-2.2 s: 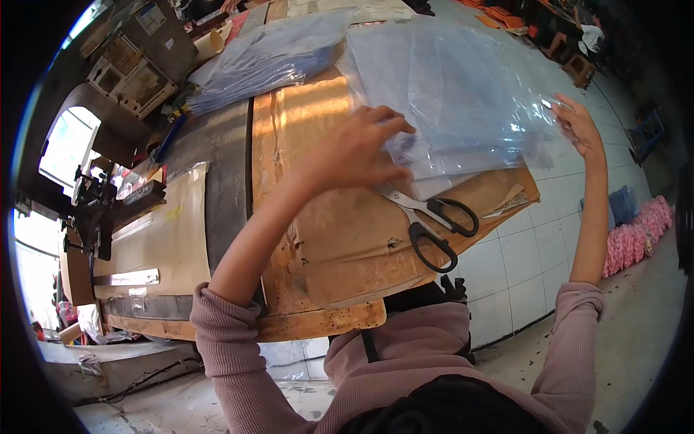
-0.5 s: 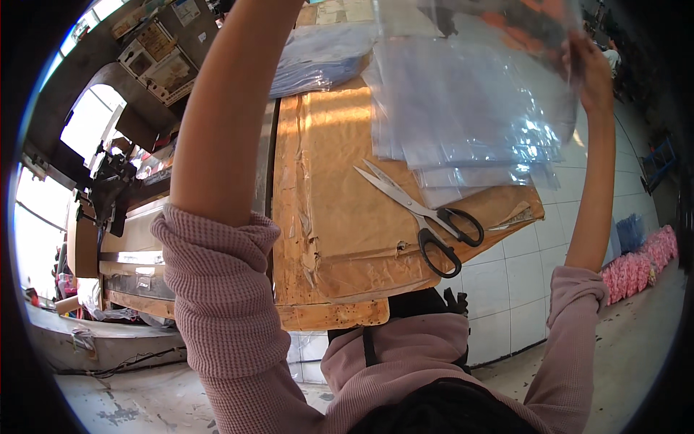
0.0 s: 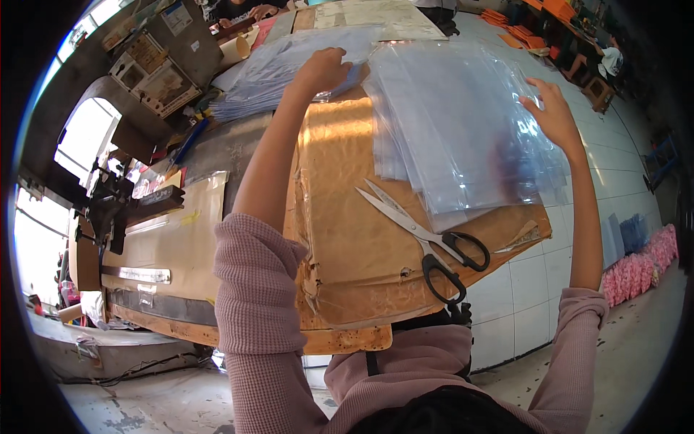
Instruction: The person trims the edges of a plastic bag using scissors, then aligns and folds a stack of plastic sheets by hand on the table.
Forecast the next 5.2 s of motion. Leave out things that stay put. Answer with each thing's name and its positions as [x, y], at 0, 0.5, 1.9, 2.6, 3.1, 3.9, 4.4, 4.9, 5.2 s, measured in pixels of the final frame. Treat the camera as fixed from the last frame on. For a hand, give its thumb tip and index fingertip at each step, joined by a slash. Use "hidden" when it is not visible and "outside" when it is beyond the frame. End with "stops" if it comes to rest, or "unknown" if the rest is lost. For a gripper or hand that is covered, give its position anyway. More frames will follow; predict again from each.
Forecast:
clear plastic bag: [466, 125] [454, 132] stops
clear plastic bag: [287, 65] [298, 65] [356, 252] [354, 255] [363, 258] [364, 259] [360, 256] [362, 259] [357, 264]
left hand: [349, 64]/[342, 52] [324, 42]/[320, 42] [392, 349]/[394, 335] [345, 326]/[340, 321] [361, 349]/[367, 343] [338, 339]/[338, 336] [300, 324]/[300, 324] [267, 322]/[271, 332] [269, 339]/[269, 344]
right hand: [521, 99]/[527, 82] [490, 168]/[485, 128] [412, 331]/[401, 332] [400, 341]/[385, 326] [455, 367]/[438, 355] [479, 366]/[465, 354] [492, 352]/[477, 341] [500, 346]/[484, 335] [501, 339]/[482, 330]

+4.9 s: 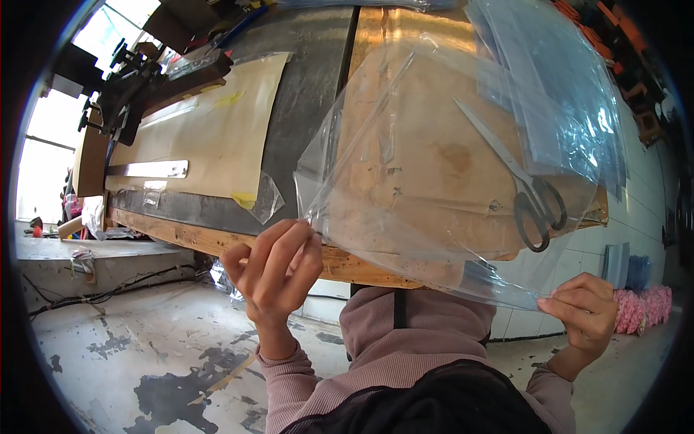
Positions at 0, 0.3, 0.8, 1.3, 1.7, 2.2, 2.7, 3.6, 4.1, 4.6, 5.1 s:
black-handled scissors: [519, 175] [519, 175] [519, 175] [519, 175] [519, 175] [519, 175] [519, 175] [534, 301] [529, 307] [524, 304] [527, 247]
clear plastic bag: [445, 179] [436, 185] [422, 208] [424, 181] [394, 181] [407, 183] [407, 189] [406, 157] [409, 187] [401, 172] outside
left hand: [307, 236]/[313, 249] [302, 259]/[304, 265] [377, 355]/[362, 369] [498, 317]/[484, 333] [495, 286]/[488, 294] [478, 303]/[481, 284] [439, 326]/[461, 287] [501, 263]/[508, 253] [501, 107]/[486, 100] [438, 40]/[435, 33] unknown
right hand: [550, 317]/[544, 300] [553, 310]/[545, 294] [580, 145]/[577, 123] [498, 31]/[503, 21] [529, 226]/[536, 201] [502, 281]/[505, 277] [523, 259]/[526, 254] [502, 343]/[513, 310] [498, 341]/[509, 320] [490, 339]/[510, 309] [502, 293]/[504, 270]

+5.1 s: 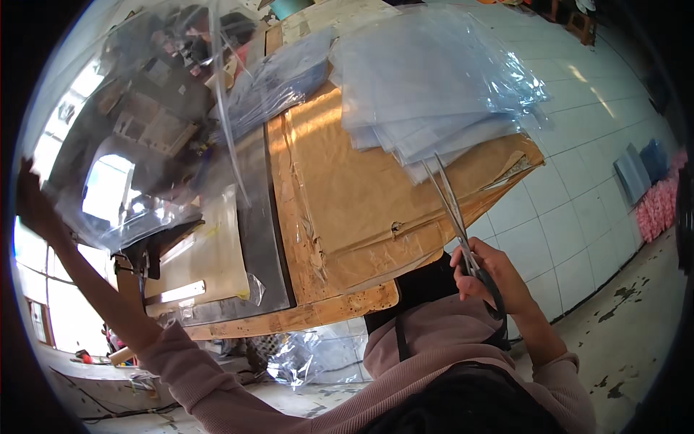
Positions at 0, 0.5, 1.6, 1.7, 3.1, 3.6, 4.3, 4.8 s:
black-handled scissors: [462, 237] [456, 275] [422, 290] [422, 289] [420, 283] [419, 280] [419, 279] [413, 277]
clear plastic bag: [152, 130] [331, 241] [299, 248] stops
left hand: [40, 156]/[37, 145] [420, 300]/[426, 269] [388, 289]/[395, 280] [388, 289]/[396, 279] [398, 288]/[411, 281] [397, 294]/[416, 284] [398, 290]/[411, 283] [403, 290]/[412, 284]
right hand: [451, 287]/[456, 266] [455, 330]/[457, 308] [443, 354]/[438, 332] [443, 353]/[437, 331] [444, 341]/[435, 319] [441, 347]/[436, 320] [445, 342]/[441, 321] [439, 338]/[435, 311]

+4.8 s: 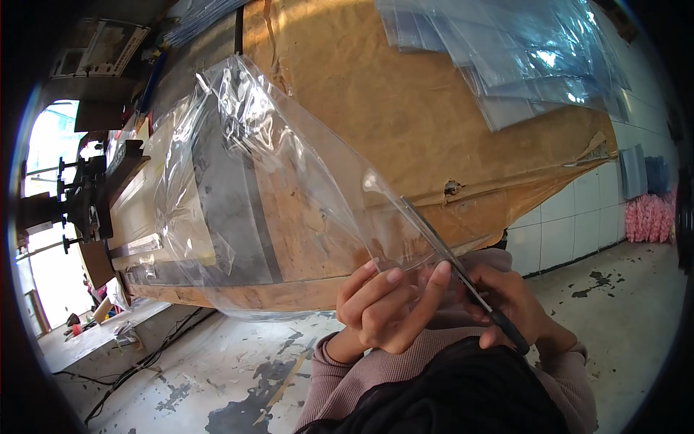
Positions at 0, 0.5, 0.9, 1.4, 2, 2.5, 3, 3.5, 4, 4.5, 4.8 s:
black-handled scissors: [460, 271] [457, 270] [455, 280] [459, 261] [450, 262] [452, 249] [448, 245] [451, 248] [482, 179] [431, 157] [431, 157]
clear plastic bag: [284, 195] [288, 194] [282, 197] [290, 185] [278, 192] [289, 185] [287, 186] [286, 184] [270, 201] [260, 209] [261, 210]
left hand: [430, 270]/[450, 274] [431, 273]/[443, 268] [422, 271]/[415, 250] [427, 261]/[435, 246] [425, 264]/[432, 249] [429, 266]/[435, 254] [427, 265]/[433, 255] [427, 263]/[432, 256] [398, 287]/[386, 289] [392, 309]/[376, 315] [406, 324]/[383, 322]
right hand: [474, 349]/[460, 294] [463, 345]/[458, 295] [463, 353]/[455, 299] [463, 340]/[453, 297] [458, 340]/[454, 292] [454, 331]/[450, 279] [452, 327]/[443, 271] [452, 330]/[447, 268] [484, 252]/[513, 183] [430, 282]/[420, 255] [407, 305]/[403, 296]

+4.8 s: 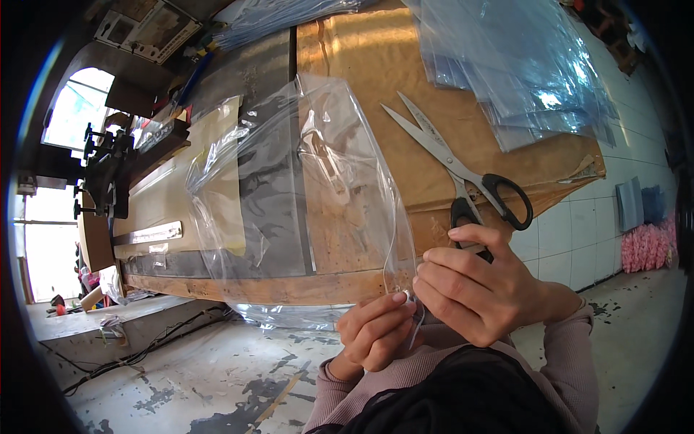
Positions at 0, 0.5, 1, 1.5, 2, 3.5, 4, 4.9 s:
black-handled scissors: [458, 169] [458, 169] [458, 169] [458, 169] [458, 169] [495, 262] [494, 261] [492, 253]
clear plastic bag: [304, 206] [333, 210] [322, 211] [323, 212] [321, 210] [345, 203] stops
left hand: [425, 323]/[405, 319] [425, 334]/[432, 336] [420, 320]/[426, 315] [419, 318]/[427, 311] [423, 318]/[430, 310] [456, 279]/[467, 251] [457, 287]/[475, 252] [462, 287]/[475, 253]
right hand: [432, 297]/[430, 286] [464, 214]/[465, 202] [461, 302]/[457, 283] [453, 298]/[449, 287] [450, 292]/[451, 293] [500, 339]/[491, 295] [493, 336]/[487, 283] [497, 332]/[485, 277]

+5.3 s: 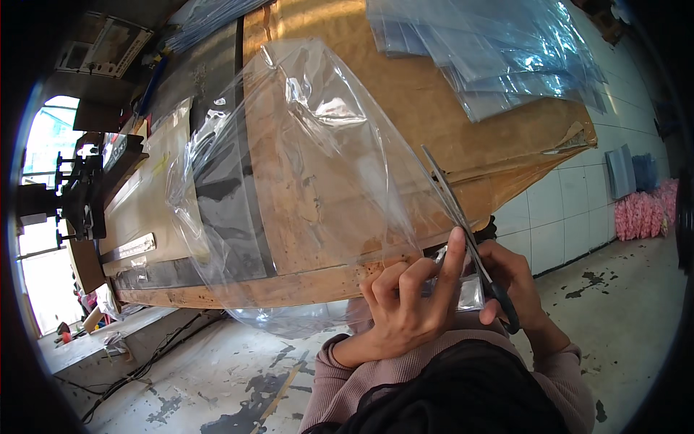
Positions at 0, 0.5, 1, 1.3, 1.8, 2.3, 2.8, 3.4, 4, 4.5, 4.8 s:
black-handled scissors: [467, 233] [470, 229] [448, 139] stops
clear plastic bag: [304, 190] [280, 201] [262, 213] [264, 212] [279, 207] [302, 207] [285, 208] [287, 214] [304, 197] [314, 208] [315, 212]
left hand: [440, 278]/[453, 238] [400, 292]/[388, 252] [385, 301]/[373, 269] [396, 306]/[385, 277] [397, 312]/[399, 287] [403, 347]/[410, 342] [399, 301]/[425, 286] [423, 290]/[444, 291] [457, 298]/[490, 293] [464, 310]/[498, 295] [463, 309]/[497, 292]
right hand: [475, 324]/[464, 260] [503, 271]/[515, 207] [458, 217]/[453, 187] [412, 283]/[405, 266] [412, 216]/[404, 211] outside unknown

